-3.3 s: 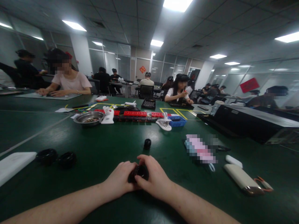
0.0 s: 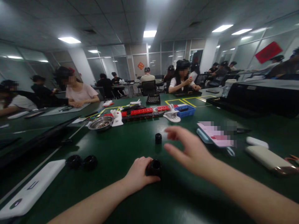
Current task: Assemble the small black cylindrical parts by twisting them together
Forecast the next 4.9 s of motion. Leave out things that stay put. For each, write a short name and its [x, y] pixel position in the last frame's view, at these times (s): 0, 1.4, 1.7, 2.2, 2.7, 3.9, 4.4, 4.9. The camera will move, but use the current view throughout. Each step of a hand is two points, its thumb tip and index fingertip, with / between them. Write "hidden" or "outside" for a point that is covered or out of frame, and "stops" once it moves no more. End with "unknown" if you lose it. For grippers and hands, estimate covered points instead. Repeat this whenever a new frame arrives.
right hand: [161, 154]/[159, 140] [159, 173]/[149, 160] [155, 171]/[151, 155] [155, 172]/[152, 155] [156, 170]/[152, 155] [160, 173]/[149, 160] [159, 174]/[149, 160] [160, 173]/[150, 158]

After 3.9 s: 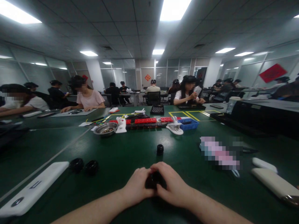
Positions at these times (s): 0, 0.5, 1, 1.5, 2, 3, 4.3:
right hand: [160, 186]/[150, 172] [159, 188]/[150, 171] [160, 186]/[151, 169] [161, 189]/[150, 171] [161, 184]/[152, 163] [159, 185]/[150, 168] [157, 181]/[153, 165]

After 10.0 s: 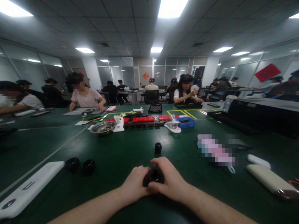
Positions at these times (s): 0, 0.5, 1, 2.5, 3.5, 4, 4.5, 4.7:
black cylindrical part: [153, 178] [153, 178] [152, 178] [152, 177] [60, 185] [61, 185] stops
black cylindrical part: [158, 148] [158, 148] [158, 148] [158, 148] [158, 148] [157, 148] [156, 176] [156, 174]
left hand: [157, 191]/[151, 179] [157, 191]/[151, 179] [156, 190]/[151, 180] [156, 190]/[149, 179] [72, 185]/[58, 193] [86, 194]/[78, 178] [160, 185]/[154, 175] [160, 183]/[155, 176]
right hand: [153, 185]/[150, 164] [153, 184]/[151, 164] [152, 181]/[152, 163] [156, 175]/[151, 159] [158, 164]/[156, 152] [155, 147]/[154, 142] [154, 178]/[151, 171] [156, 178]/[152, 168]

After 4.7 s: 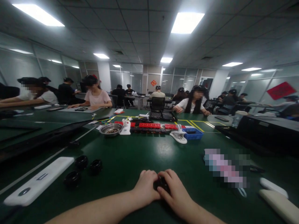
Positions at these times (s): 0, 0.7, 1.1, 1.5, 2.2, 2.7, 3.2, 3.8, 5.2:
right hand: [161, 189]/[158, 178] [167, 190]/[161, 168] [167, 190]/[160, 172] [166, 192]/[159, 174] [162, 186]/[160, 169] [161, 186]/[160, 170] [161, 185]/[160, 171] [165, 187]/[160, 167] [166, 189]/[160, 168]

